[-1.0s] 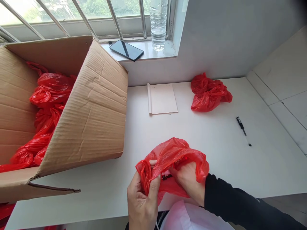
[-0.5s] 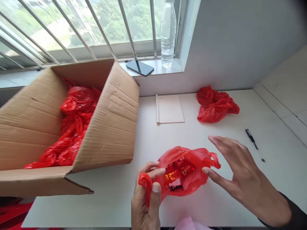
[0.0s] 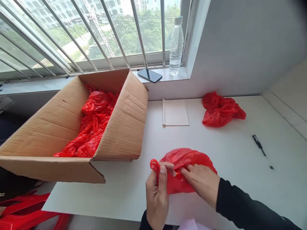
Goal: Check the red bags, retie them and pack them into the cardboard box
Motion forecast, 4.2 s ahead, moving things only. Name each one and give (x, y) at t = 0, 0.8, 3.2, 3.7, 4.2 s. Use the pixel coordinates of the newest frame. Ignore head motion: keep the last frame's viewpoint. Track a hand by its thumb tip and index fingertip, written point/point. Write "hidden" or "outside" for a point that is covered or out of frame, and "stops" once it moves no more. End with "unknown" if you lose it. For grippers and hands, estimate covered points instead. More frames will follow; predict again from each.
red plastic bag of red and gold packets: (181, 167) (186, 171) (187, 170) stops
left hand: (164, 169)/(174, 167) (172, 173)/(174, 169) (169, 173)/(178, 161) (173, 174)/(178, 165) (174, 173)/(175, 171)
right hand: (192, 179)/(184, 180) (196, 172)/(192, 171) (192, 166)/(186, 163) (195, 165)/(190, 164) (200, 183)/(195, 182)

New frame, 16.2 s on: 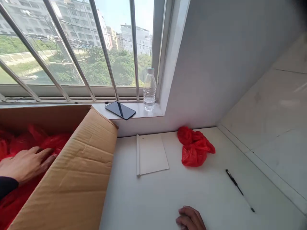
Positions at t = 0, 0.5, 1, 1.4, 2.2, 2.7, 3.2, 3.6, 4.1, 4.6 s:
red plastic bag of wrapped candies: (194, 155) (194, 155) (184, 176) (166, 220) (167, 229) outside outside outside outside outside

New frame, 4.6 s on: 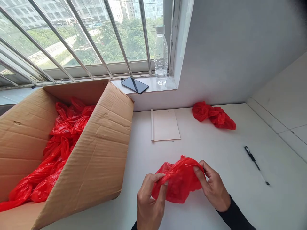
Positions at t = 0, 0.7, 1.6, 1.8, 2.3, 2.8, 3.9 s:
red plastic bag of wrapped candies: (178, 180) (177, 184) (180, 180) (180, 181) (180, 183) (180, 185) (171, 188)
left hand: (164, 183)/(165, 178) (156, 187)/(155, 188) (170, 196)/(164, 179) (167, 190)/(163, 183) (163, 192)/(165, 183) (170, 192)/(166, 188) (148, 190)/(151, 181)
right hand: (195, 167)/(199, 178) (203, 172)/(204, 180) (176, 192)/(171, 192) (177, 193)/(170, 196) unknown

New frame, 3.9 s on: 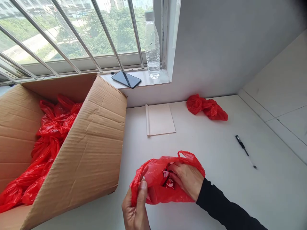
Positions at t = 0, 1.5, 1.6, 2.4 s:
right hand: (174, 171)/(168, 173) (178, 189)/(166, 170) stops

